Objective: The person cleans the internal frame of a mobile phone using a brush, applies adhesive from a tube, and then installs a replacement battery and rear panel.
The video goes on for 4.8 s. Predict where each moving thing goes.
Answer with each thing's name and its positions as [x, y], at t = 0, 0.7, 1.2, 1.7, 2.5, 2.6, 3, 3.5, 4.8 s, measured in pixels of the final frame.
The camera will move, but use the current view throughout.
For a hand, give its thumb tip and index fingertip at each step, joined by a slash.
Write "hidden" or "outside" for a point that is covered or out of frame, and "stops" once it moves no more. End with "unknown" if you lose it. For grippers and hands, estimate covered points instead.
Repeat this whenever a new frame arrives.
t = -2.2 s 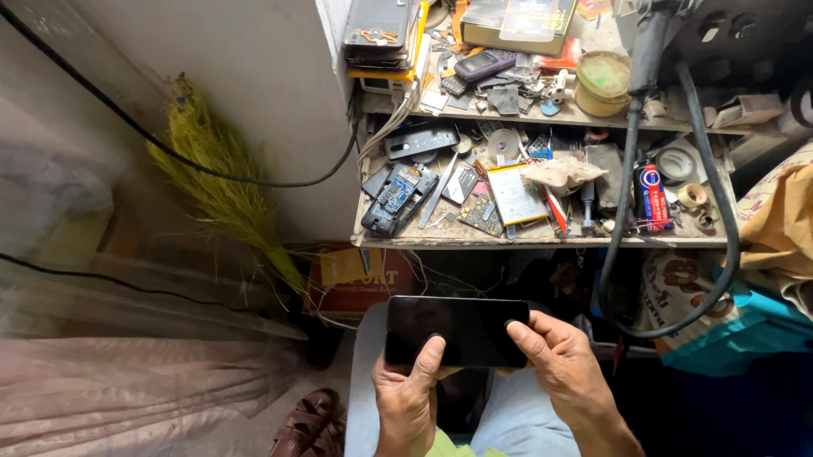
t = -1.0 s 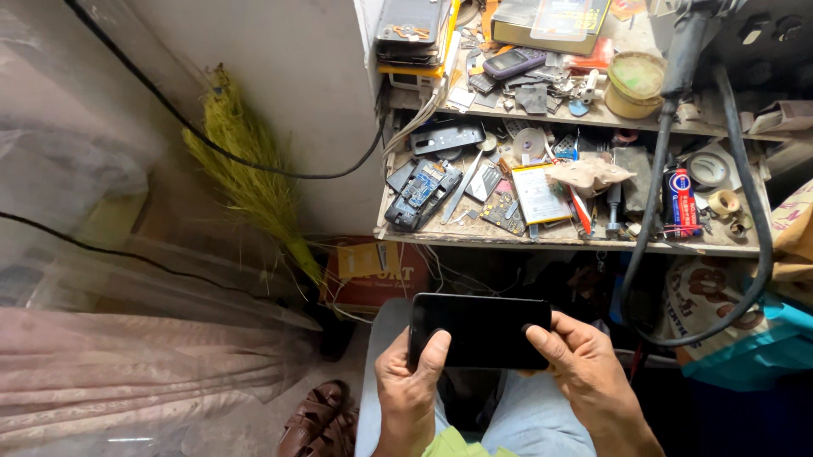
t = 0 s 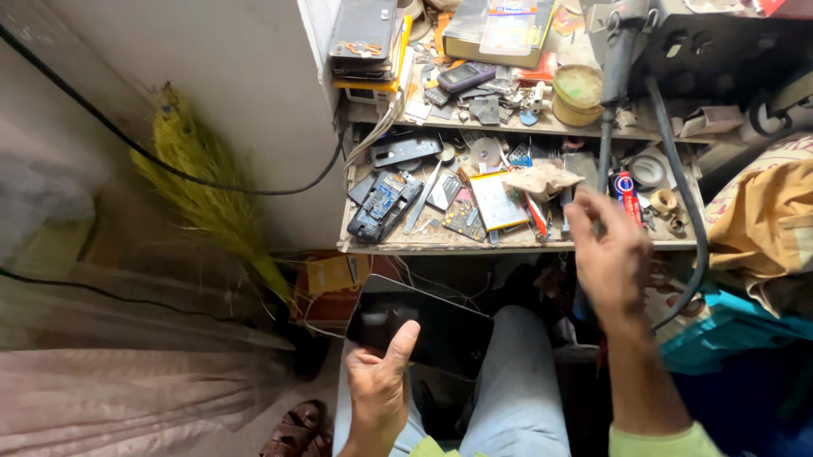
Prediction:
black smartphone with open back: [420, 328] [414, 315] [381, 310] [394, 299] [405, 357] [402, 359] [411, 310] [399, 300] [398, 308]
crumpled beige cloth: [542, 180] [445, 288] [491, 342] [473, 357] [492, 369] [489, 365] [479, 269] [434, 325] [523, 251]
left hand: [406, 339]/[397, 354] [397, 312]/[377, 306] [365, 312]/[343, 307] [376, 299]/[353, 312] [386, 313]/[397, 296] [413, 334]/[424, 324] [410, 288]/[412, 282] [392, 278]/[395, 266] [394, 292]/[393, 279]
right hand: [567, 214]/[580, 194] [485, 297]/[457, 280] [518, 348]/[494, 331] [477, 325]/[465, 320] [467, 344]/[468, 350] [463, 341]/[463, 348] [476, 280]/[476, 260] [445, 350]/[438, 334] [530, 275]/[530, 254]

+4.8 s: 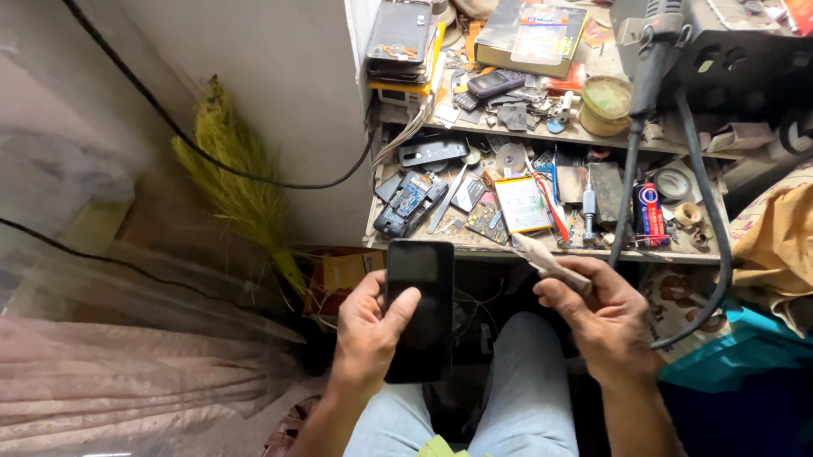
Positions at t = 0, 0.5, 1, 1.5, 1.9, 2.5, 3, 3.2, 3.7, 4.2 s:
black smartphone with open back: [418, 311] [430, 330] [437, 345] [460, 355] [455, 330] [453, 327] [450, 329] stops
crumpled beige cloth: [546, 260] [489, 262] [601, 155] [551, 177] stops
left hand: [415, 294]/[414, 282] [425, 320]/[425, 298] [432, 343]/[431, 318] [463, 379]/[470, 374] [424, 364]/[410, 317] [422, 333]/[378, 273] [457, 354]/[456, 332] [458, 355]/[459, 334] [460, 357]/[458, 339] [456, 356]/[453, 343]
right hand: [552, 285]/[552, 263] [506, 288]/[496, 264] [583, 200]/[592, 178] [515, 270]/[501, 259] [484, 321]/[472, 301] [500, 326]/[483, 316] [497, 341]/[478, 332] [488, 347]/[474, 324] [485, 347]/[475, 332] [484, 347]/[474, 334]

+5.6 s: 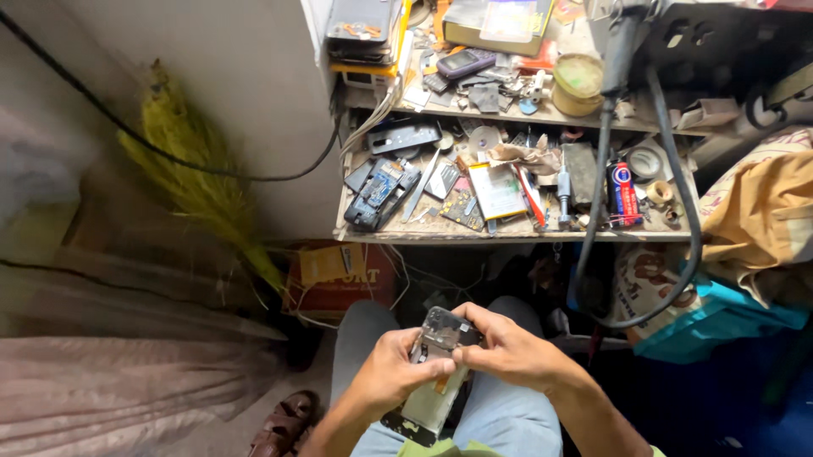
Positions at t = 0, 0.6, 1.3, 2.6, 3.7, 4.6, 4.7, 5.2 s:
black smartphone with open back: [433, 374] [418, 361] [413, 352] [426, 295] [434, 297] [444, 320] [447, 324] [446, 333]
white phone battery with yellow edges: [498, 189] [489, 185] [486, 174] [490, 293] [434, 312] [445, 333] [448, 337] [448, 346]
left hand: [451, 366]/[450, 358] [428, 344]/[428, 335] [422, 335]/[420, 325] [387, 259]/[425, 263] [436, 287]/[434, 276] [443, 311]/[442, 293] [446, 314]/[445, 297] [449, 323]/[443, 306]
right hand: [455, 354]/[442, 329] [474, 213]/[514, 184] [481, 206]/[505, 154] [510, 298]/[506, 276] [450, 314]/[457, 283] [467, 293]/[456, 288] [465, 292]/[457, 291] [462, 302]/[454, 301]

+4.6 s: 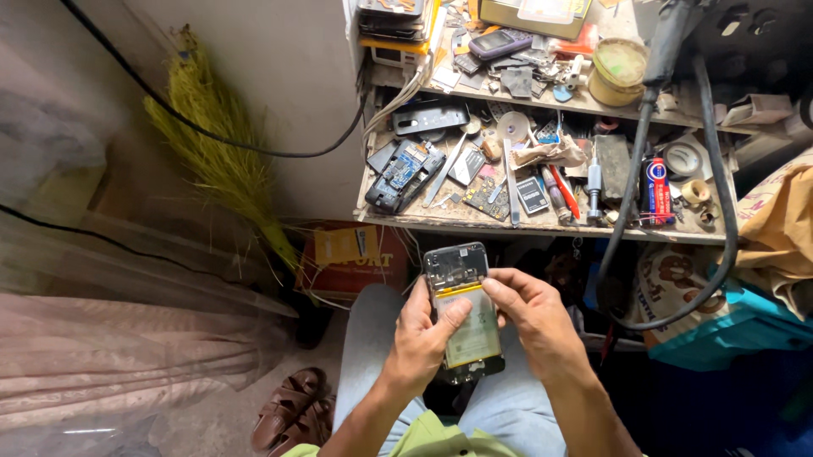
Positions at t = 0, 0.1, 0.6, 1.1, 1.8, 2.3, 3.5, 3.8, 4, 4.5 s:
black smartphone with open back: [464, 312] [467, 316] [464, 325] [466, 332] [465, 333] [465, 334] [463, 340] [457, 339] [458, 341] [432, 340]
white phone battery with yellow edges: [467, 326] [470, 330] [468, 340] [468, 345] [467, 347] [467, 347] [466, 353] [459, 352] [460, 355] [436, 352]
left hand: [465, 303]/[464, 285] [468, 306]/[467, 289] [470, 315]/[464, 297] [468, 319]/[465, 303] [470, 322]/[464, 305] [468, 323]/[463, 307] [464, 326]/[459, 311] [457, 323]/[456, 311] [460, 324]/[457, 313] [430, 322]/[431, 307]
right hand: [489, 286]/[478, 280] [487, 285]/[478, 283] [483, 295]/[473, 293] [482, 299]/[475, 299] [486, 301]/[475, 298] [486, 302]/[474, 297] [482, 306]/[472, 304] [484, 308]/[468, 299] [482, 308]/[470, 302] [469, 277]/[461, 269]

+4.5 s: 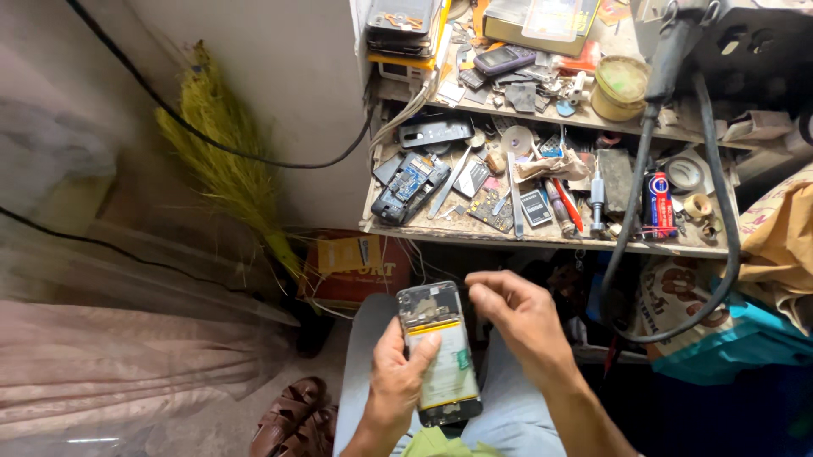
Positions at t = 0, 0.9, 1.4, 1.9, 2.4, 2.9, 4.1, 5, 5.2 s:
black smartphone with open back: [438, 353] [420, 354] [423, 359] [421, 358] [416, 351] [403, 349] [397, 363] stops
white phone battery with yellow edges: [442, 366] [424, 366] [427, 372] [424, 372] [419, 363] [407, 362] [400, 375] stops
dark phone rear panel with orange flex cable: [401, 10] [401, 10] [401, 10] [401, 10] [401, 10] outside [483, 124] [522, 143] [520, 150]
left hand: [436, 336]/[437, 320] [417, 338]/[416, 322] [421, 344]/[420, 330] [419, 346]/[416, 326] [414, 346]/[412, 322] [399, 344]/[398, 322] [393, 352]/[391, 331] stops
right hand: [476, 291]/[468, 283] [477, 276]/[469, 253] [493, 277]/[490, 266] [468, 218]/[473, 208] [448, 32]/[446, 62] [452, 33]/[451, 55] [528, 171]/[536, 169] [563, 196]/[563, 208] [564, 201]/[561, 214]

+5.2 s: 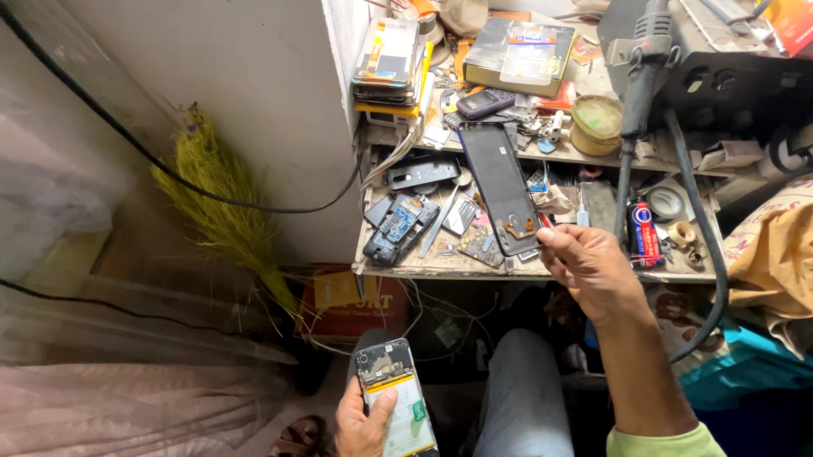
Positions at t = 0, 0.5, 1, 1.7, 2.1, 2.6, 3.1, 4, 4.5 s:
black smartphone with open back: [396, 402] [397, 403] [397, 401] [397, 403] [397, 402] [405, 400] [412, 382] [387, 399] [406, 394]
white phone battery with yellow edges: [400, 416] [400, 415] [400, 415] [401, 416] [401, 416] [409, 415] [416, 399] [389, 414] [409, 410]
dark phone rear panel with orange flex cable: [500, 188] [502, 193] [505, 194] [516, 191] [544, 199] [575, 281] [576, 293] [498, 241] [494, 239]
left hand: [393, 392]/[388, 368] [394, 391]/[390, 370] [393, 391]/[390, 368] [394, 391]/[390, 370] [394, 391]/[391, 369] [400, 391]/[400, 368] [408, 371]/[412, 349] [384, 397]/[387, 369] [403, 385]/[405, 363]
right hand: [547, 233]/[545, 246] [550, 236]/[549, 250] [553, 240]/[546, 251] [563, 241]/[560, 250] [590, 252]/[582, 258] [636, 324]/[628, 334] [641, 331]/[625, 340] [555, 227]/[559, 238] [549, 232]/[558, 226]

